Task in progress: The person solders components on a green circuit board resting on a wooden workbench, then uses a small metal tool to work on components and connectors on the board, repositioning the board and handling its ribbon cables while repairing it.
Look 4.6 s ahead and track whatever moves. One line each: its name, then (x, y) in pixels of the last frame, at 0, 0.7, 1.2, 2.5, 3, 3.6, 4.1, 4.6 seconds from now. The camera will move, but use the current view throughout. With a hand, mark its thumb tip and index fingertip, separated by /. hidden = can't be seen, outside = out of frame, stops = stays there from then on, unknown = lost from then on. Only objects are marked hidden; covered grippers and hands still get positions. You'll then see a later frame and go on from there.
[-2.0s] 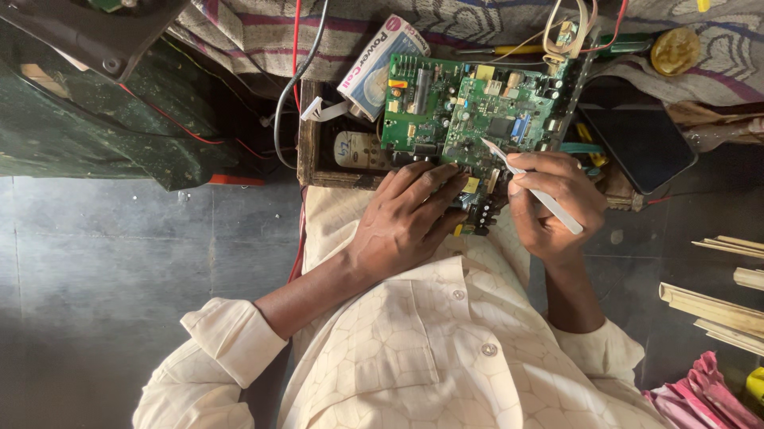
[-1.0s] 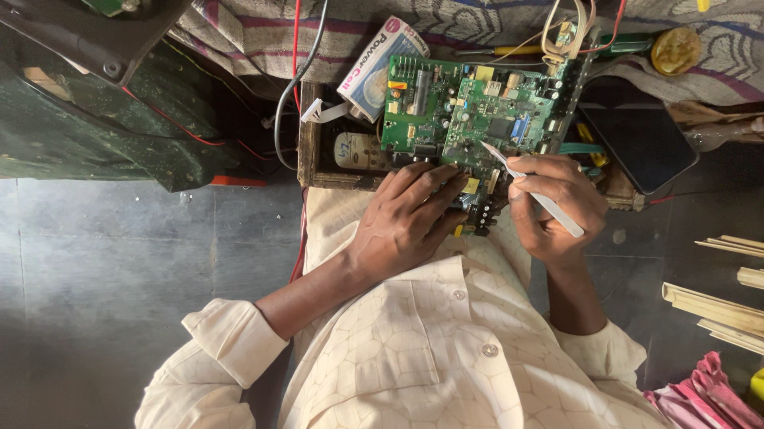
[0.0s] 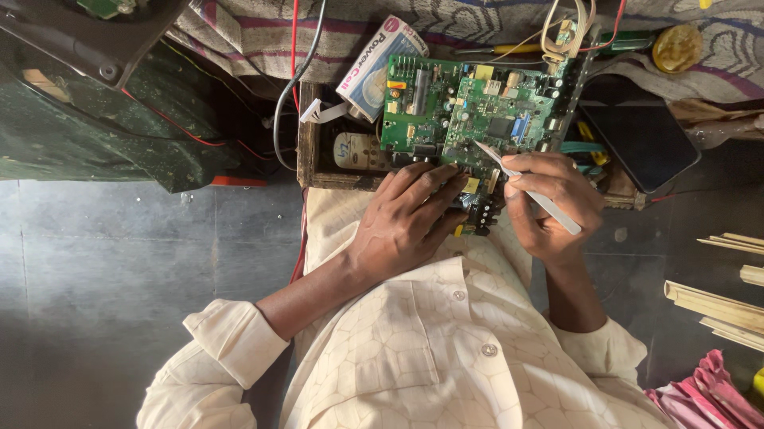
metal tweezers: (528, 187) (532, 183) (556, 185) outside outside outside (646, 144) (525, 198)
left hand: (461, 218)/(465, 175) (461, 217)/(465, 175) (470, 218)/(473, 175) (450, 157)/(452, 152) (448, 154)/(450, 149) (460, 164)/(456, 150) (476, 181)/(467, 161) (472, 182)/(462, 168)
right hand: (510, 179)/(517, 177) (512, 176)/(521, 172) (541, 178)/(549, 173) outside (753, 40)/outside (741, 50)/(759, 39) (648, 154)/(660, 155) (510, 179)/(516, 182)

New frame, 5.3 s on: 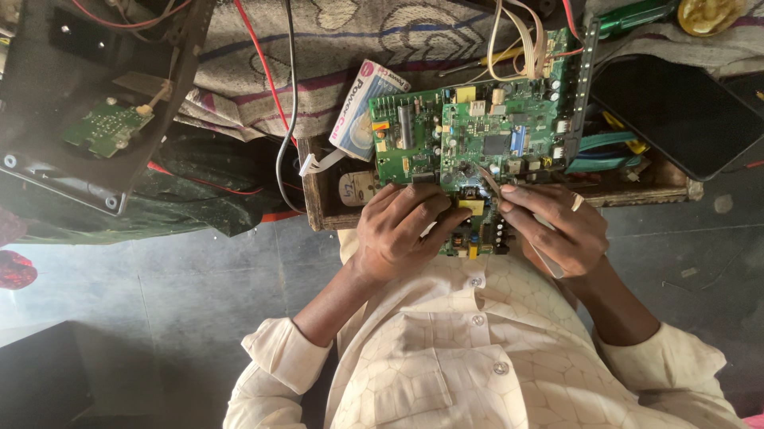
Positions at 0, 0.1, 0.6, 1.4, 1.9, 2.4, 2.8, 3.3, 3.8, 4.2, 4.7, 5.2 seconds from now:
metal tweezers: (519, 222) (524, 222) (601, 197) (587, 191) (563, 184) (559, 184) (561, 185) (565, 190) (563, 187) (562, 186) stops
small green circuit board with blue port: (485, 170) (485, 170) (484, 175) (433, 186) (367, 145) (370, 144) (374, 142) (391, 147) (397, 152) stops
left hand: (464, 213)/(445, 205) (467, 214)/(446, 204) (478, 216)/(452, 189) (398, 203)/(375, 179) (340, 173)/(307, 159) (342, 168)/(314, 160) (345, 165)/(320, 159) (360, 162)/(345, 150) (369, 167)/(350, 150) (372, 171)/(355, 160) stops
right hand: (504, 205)/(506, 209) (509, 205)/(508, 208) (579, 179)/(587, 179) (562, 171)/(574, 168) (550, 172)/(550, 167) (545, 174)/(546, 167) (546, 173)/(547, 168) (547, 174)/(549, 169) (547, 176)/(547, 171) (549, 177)/(549, 169) (547, 176)/(548, 169) (542, 175)/(546, 169)

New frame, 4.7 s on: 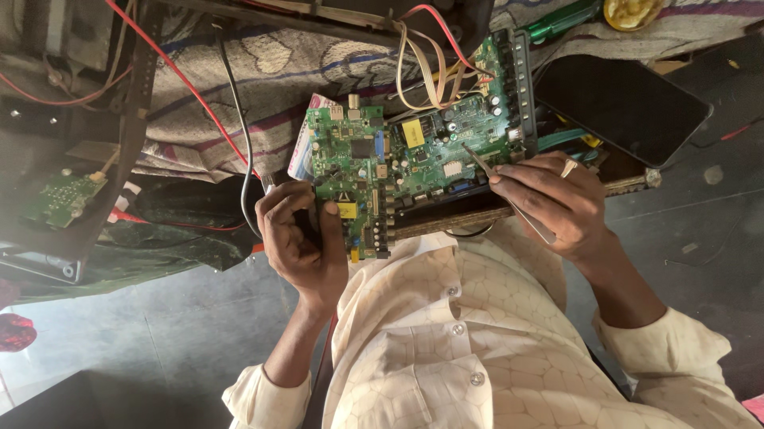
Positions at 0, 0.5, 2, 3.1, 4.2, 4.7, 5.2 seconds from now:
metal tweezers: (509, 193) (506, 193) (546, 247) (517, 196) stops
left hand: (328, 203)/(311, 196) (328, 203)/(311, 197) (410, 245)/(408, 239) (435, 180)/(461, 111) (443, 210)/(452, 154) (464, 232)/(469, 193) (462, 231)/(467, 193)
right hand: (497, 185)/(494, 179) (492, 185)/(493, 179) (496, 234)/(504, 225) (499, 184)/(502, 174) (502, 182)/(507, 171) (497, 184)/(502, 174) (496, 184)/(502, 174)

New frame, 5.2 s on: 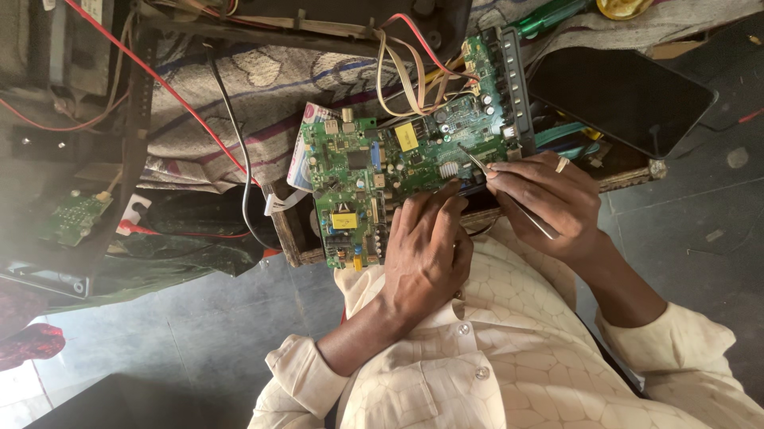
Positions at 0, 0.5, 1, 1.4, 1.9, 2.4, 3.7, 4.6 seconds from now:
left hand: (457, 233)/(459, 195) (456, 231)/(458, 193) (455, 232)/(457, 195) (453, 231)/(456, 193) (452, 231)/(455, 193) (454, 229)/(458, 194) (454, 231)/(458, 194) (455, 239)/(458, 217)

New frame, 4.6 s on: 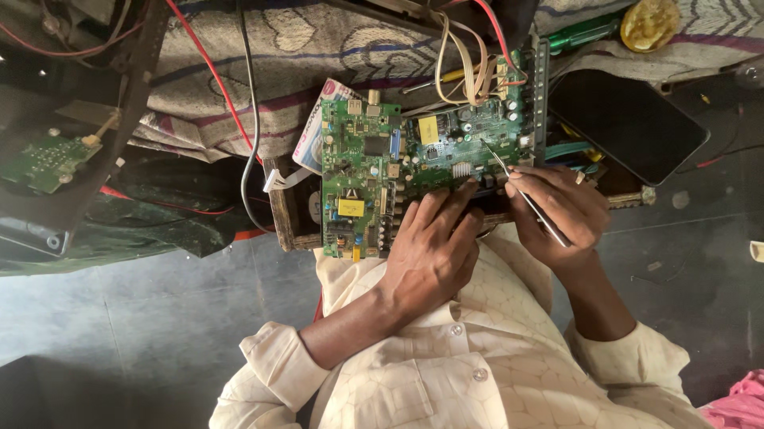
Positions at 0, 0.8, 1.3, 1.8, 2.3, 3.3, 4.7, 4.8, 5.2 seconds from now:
left hand: (468, 239)/(476, 216) (470, 240)/(476, 215) (471, 238)/(477, 215) (472, 237)/(478, 214) (472, 237)/(478, 214) (472, 237)/(479, 214) (480, 232)/(488, 196) (482, 227)/(488, 193) (491, 218)/(492, 191)

